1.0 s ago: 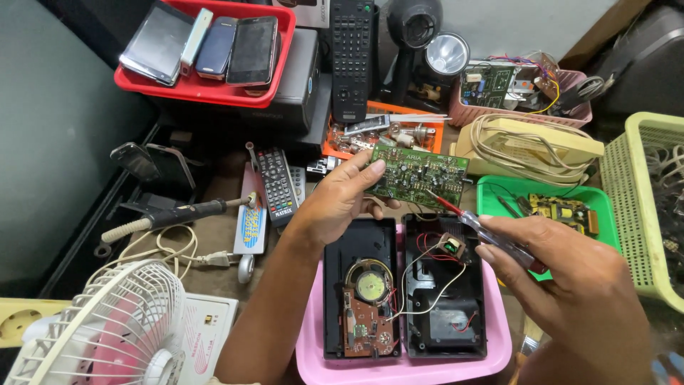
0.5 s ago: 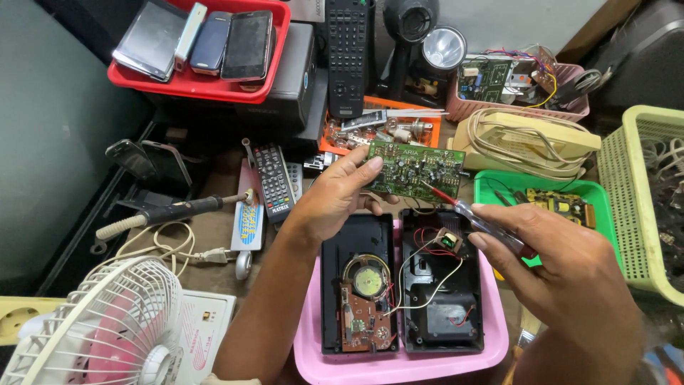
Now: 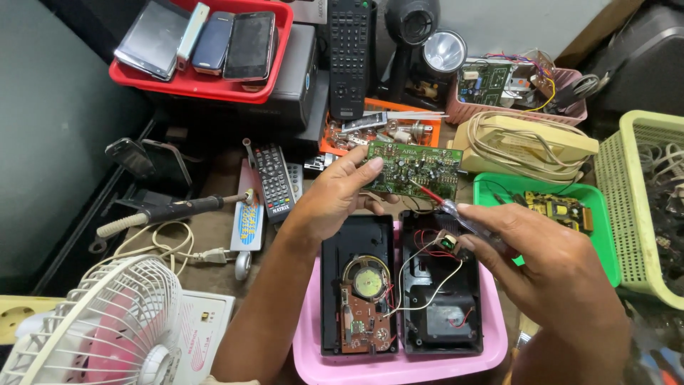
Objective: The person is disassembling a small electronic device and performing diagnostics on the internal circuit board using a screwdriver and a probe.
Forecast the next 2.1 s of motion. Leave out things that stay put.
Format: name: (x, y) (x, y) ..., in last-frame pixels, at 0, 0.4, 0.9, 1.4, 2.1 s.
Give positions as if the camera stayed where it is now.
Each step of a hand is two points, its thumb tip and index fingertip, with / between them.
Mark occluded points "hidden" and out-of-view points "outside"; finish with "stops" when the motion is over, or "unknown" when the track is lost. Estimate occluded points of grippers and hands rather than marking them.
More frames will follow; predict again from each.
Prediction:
right hand: (464, 249)/(462, 213) (483, 245)/(466, 210) (486, 235)/(461, 214) stops

